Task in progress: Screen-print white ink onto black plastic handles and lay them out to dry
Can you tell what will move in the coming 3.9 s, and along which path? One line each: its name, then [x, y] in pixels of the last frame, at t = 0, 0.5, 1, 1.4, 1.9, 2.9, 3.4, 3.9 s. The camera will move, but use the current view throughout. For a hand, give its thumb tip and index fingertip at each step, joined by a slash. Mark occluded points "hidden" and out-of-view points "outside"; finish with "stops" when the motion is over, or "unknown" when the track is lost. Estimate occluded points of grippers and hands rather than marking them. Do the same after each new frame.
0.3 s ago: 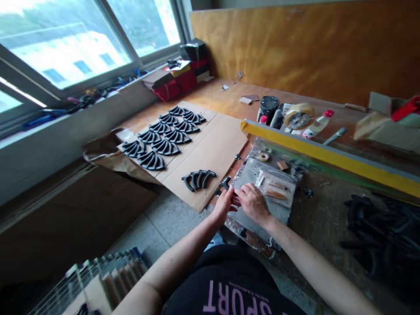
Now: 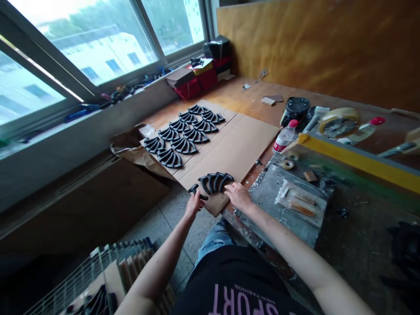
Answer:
black plastic handle: [224, 181] [231, 176] [234, 177] hidden hidden hidden hidden hidden
black plastic handle: [196, 191] [197, 183] [196, 181] hidden hidden hidden hidden hidden
fan-shaped bunch of black handles: [214, 183] [213, 181] [215, 180] [213, 178] [212, 177] [235, 130] [235, 116] [235, 117]
left hand: [201, 189]/[205, 199] [200, 184]/[202, 195] [207, 188]/[208, 185] [208, 183]/[208, 182] [218, 187]/[213, 178] [238, 139]/[235, 134] [241, 122]/[237, 118] [239, 137]/[238, 131]
right hand: [225, 192]/[225, 188] [219, 184]/[222, 179] [221, 185]/[224, 181] [219, 186]/[220, 184] [219, 184]/[220, 180] [218, 173]/[215, 164] stops

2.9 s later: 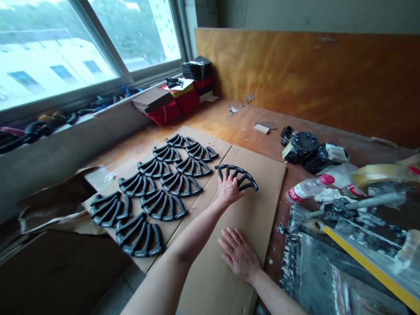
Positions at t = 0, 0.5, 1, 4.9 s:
fan-shaped bunch of black handles: [237, 176] [230, 150] stops
left hand: [244, 191]/[239, 182] [239, 158]/[232, 153] [241, 181]/[237, 172] [309, 203]/[293, 182]

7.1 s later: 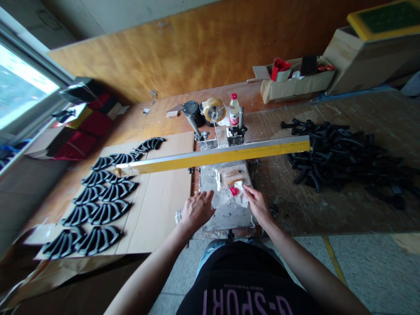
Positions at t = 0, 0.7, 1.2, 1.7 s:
clear bottle with red cap: [213, 200] [184, 206] [187, 136] [192, 138]
white cleaning rag: [241, 195] [233, 194] hidden hidden
left hand: [213, 209]/[214, 197] [194, 195]/[195, 188] [192, 137]/[184, 132] [194, 143]/[182, 137]
right hand: [242, 189]/[241, 184] [236, 186]/[236, 184] [245, 194]/[245, 195] [239, 189]/[242, 192]

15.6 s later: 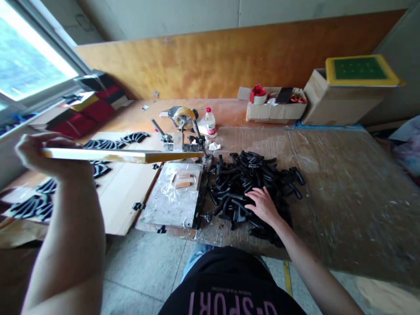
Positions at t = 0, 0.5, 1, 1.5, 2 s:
black plastic handle: hidden [230, 201] [150, 218] [161, 202] [175, 178]
heap of black plastic handles: [253, 192] [243, 193] stops
right hand: [248, 201]/[246, 195] [227, 185]/[230, 184] [146, 204]/[153, 207] [158, 192]/[164, 194] [176, 181]/[176, 180]

